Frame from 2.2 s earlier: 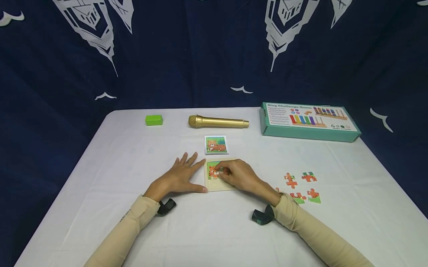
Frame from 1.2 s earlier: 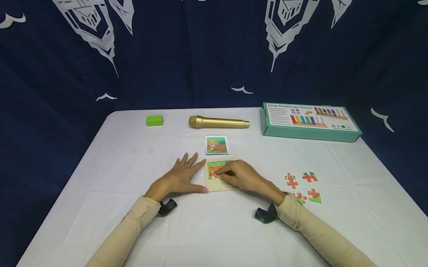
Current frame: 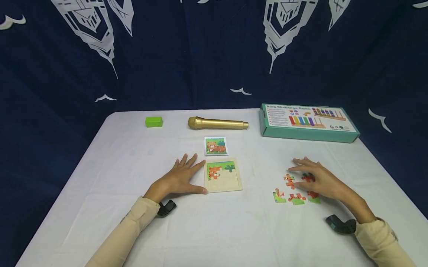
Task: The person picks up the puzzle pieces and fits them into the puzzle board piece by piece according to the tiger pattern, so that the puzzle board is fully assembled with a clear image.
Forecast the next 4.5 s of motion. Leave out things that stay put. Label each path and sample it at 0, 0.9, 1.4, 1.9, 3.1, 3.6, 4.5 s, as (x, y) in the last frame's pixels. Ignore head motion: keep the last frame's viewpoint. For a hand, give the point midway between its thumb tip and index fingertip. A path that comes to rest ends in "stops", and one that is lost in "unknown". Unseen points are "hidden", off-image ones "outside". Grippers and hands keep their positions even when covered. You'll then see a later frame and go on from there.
orange puzzle piece with tiger cheek: (290, 181) (290, 181) (288, 174) (287, 166) (252, 161) (233, 168) (224, 173)
right hand: (295, 179) (298, 183) (297, 175) (296, 166) (259, 161) (242, 167) (232, 172)

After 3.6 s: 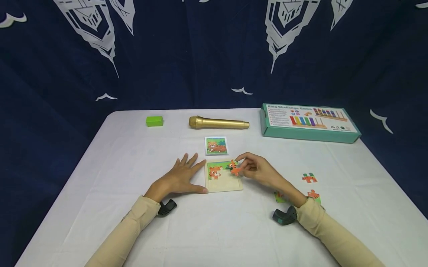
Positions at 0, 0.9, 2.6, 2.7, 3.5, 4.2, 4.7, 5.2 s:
orange puzzle piece with tiger cheek: (234, 168) (225, 173) stops
right hand: (243, 167) (233, 172) (230, 175) (230, 175) (232, 174) (284, 166) (311, 177) (315, 179)

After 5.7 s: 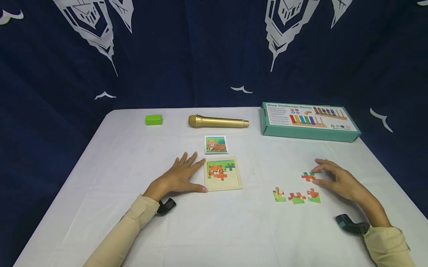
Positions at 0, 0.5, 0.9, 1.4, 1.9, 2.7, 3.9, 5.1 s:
orange and dark green puzzle piece: (308, 177) (313, 168) (314, 163) (311, 165) (307, 165) (275, 156) (233, 170) (232, 172)
right hand: (317, 178) (323, 168) (323, 164) (320, 165) (316, 165) (285, 157) (240, 170) (239, 173)

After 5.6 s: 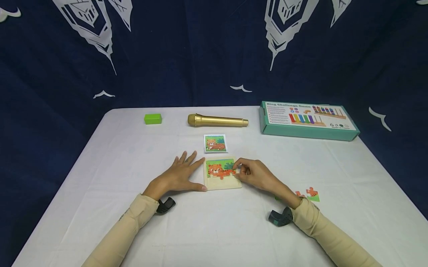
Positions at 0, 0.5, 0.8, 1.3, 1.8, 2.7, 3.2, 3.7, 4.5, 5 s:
green corner puzzle piece with tiger paw: (278, 194) (278, 194) (278, 194) (278, 194) (278, 194) (278, 194) (278, 194) (279, 186) (279, 179) (270, 173)
right hand: (239, 174) (239, 174) (238, 173) (261, 168) (287, 181) (285, 195) (286, 196) (288, 187) (288, 178) (278, 172)

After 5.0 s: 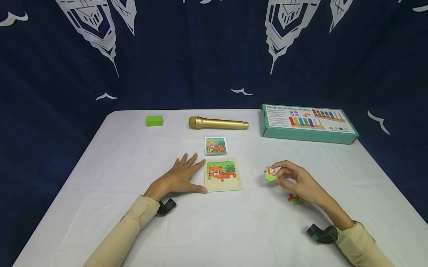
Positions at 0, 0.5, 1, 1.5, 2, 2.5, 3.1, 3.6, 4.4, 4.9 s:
green corner puzzle piece with tiger paw: (270, 174) (252, 174) (241, 177) (231, 178) (223, 179) (215, 182) stops
right hand: (278, 174) (261, 175) (249, 178) (239, 180) (231, 181) (223, 182) (221, 183) (220, 183) (220, 184) (228, 182)

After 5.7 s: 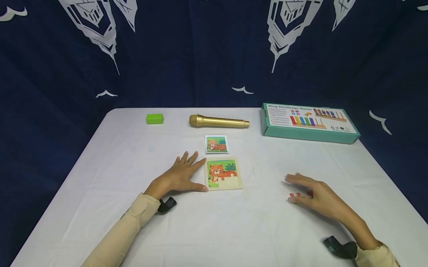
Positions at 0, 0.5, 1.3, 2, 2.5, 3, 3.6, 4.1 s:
orange puzzle piece with grass edge: (296, 196) (296, 196) (295, 193) (294, 186) (286, 182) (270, 176) (252, 175) (237, 179)
right hand: (291, 189) (302, 199) (304, 195) (302, 188) (294, 184) (278, 177) (261, 173) (248, 178)

